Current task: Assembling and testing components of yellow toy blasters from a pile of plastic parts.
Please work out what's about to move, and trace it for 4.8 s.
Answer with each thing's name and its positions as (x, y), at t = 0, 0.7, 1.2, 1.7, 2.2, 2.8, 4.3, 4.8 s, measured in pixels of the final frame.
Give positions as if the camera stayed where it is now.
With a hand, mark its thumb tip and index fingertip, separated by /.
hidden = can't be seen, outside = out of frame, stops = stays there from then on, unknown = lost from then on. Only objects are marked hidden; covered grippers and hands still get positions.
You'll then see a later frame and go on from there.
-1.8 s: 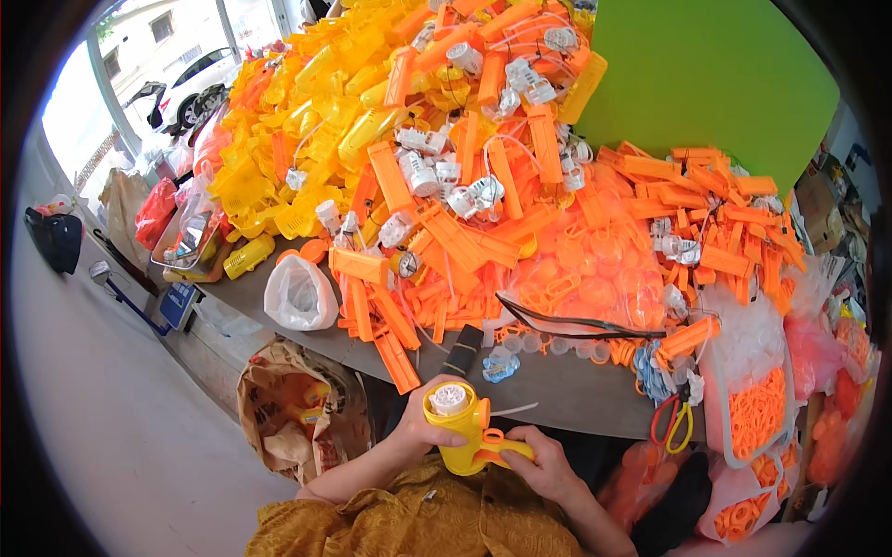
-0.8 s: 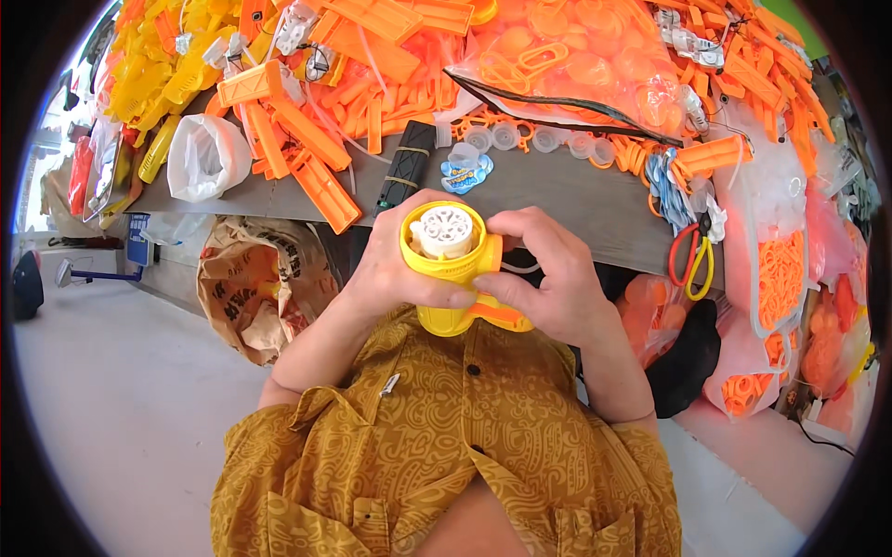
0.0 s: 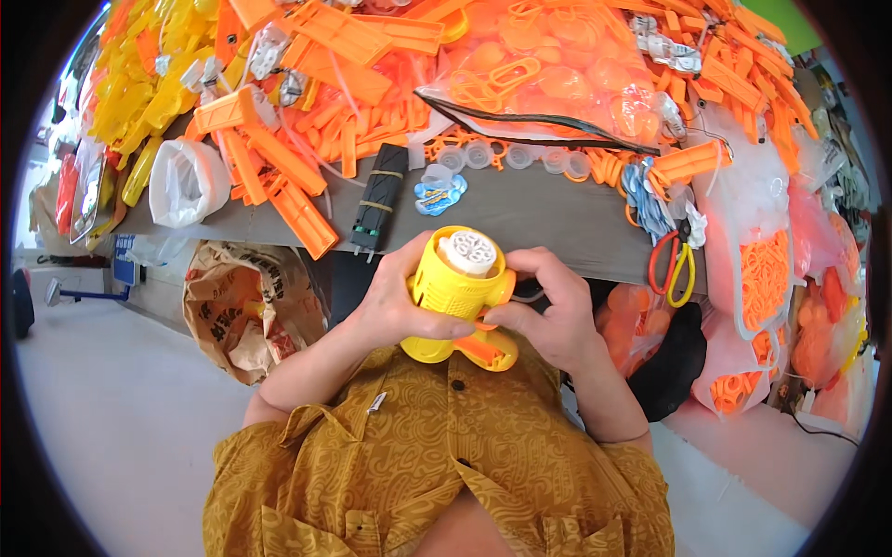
yellow toy blaster: (456, 295) (500, 286) (514, 286) (534, 273) (503, 305) (490, 297) (491, 287) (512, 301)
left hand: (469, 329)/(467, 247) (466, 356)/(472, 255) (477, 350)/(469, 269) (488, 331)/(469, 230) (499, 361)/(522, 234) (495, 315)/(511, 257) (500, 300)/(513, 247) (521, 324)/(546, 253)
right hand: (485, 321)/(501, 260) (522, 295)/(542, 226) (575, 300)/(571, 229) (595, 289)/(595, 225) (500, 322)/(526, 250) (677, 180)/(684, 172) (678, 177)/(686, 180) (643, 251)/(650, 238)

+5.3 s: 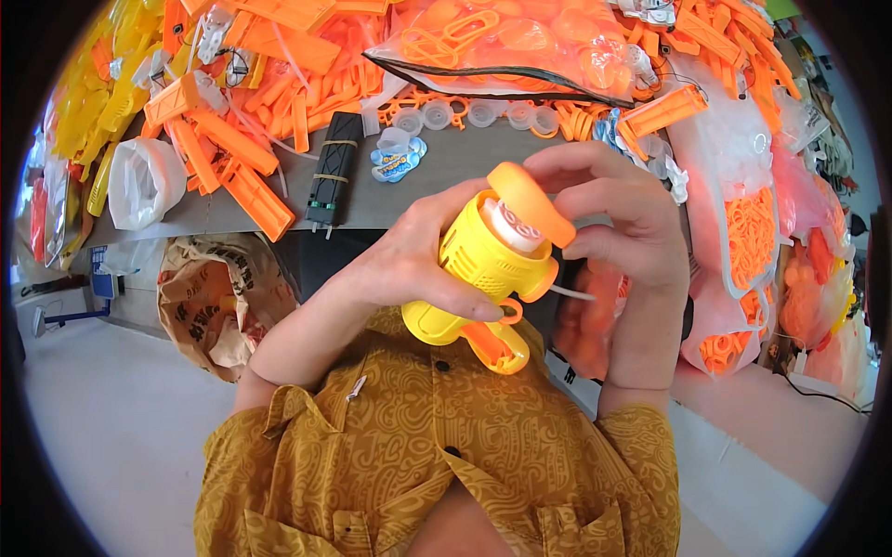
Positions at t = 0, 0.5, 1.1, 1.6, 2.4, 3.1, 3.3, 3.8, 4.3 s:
yellow toy blaster: (478, 274) (477, 267) (446, 310) (443, 322) (446, 329) (446, 332) (456, 325) (460, 324) (431, 243)
orange nozzle ring cap: (531, 203) (515, 207) (472, 253) (454, 265) (455, 277) (458, 279) (478, 269) (505, 248) (539, 221)
left hand: (500, 311)/(526, 209) (511, 303)/(522, 207) (475, 330)/(486, 251) (465, 338)/(453, 238) (467, 340)/(457, 260) (471, 345)/(459, 259) (481, 350)/(478, 261) (498, 353)/(498, 279) (411, 246)/(389, 195)
right hand: (570, 259)/(553, 222) (533, 250)/(532, 215) (479, 296)/(478, 248) (453, 316)/(470, 255) (459, 321)/(476, 267) (470, 326)/(481, 270) (478, 322)/(458, 236) (463, 288)/(466, 256) (541, 223)/(513, 177)

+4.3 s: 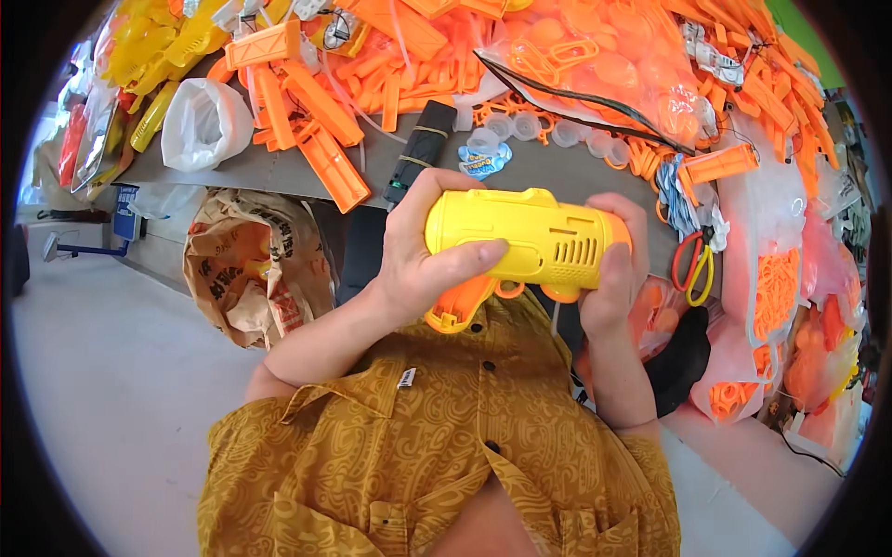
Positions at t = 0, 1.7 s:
yellow toy blaster: (516, 246) (535, 224)
orange nozzle ring cap: (617, 245) (620, 226)
left hand: (502, 246)/(480, 193) (392, 111)/(379, 102)
right hand: (621, 248)/(594, 201) (609, 228)/(603, 192)

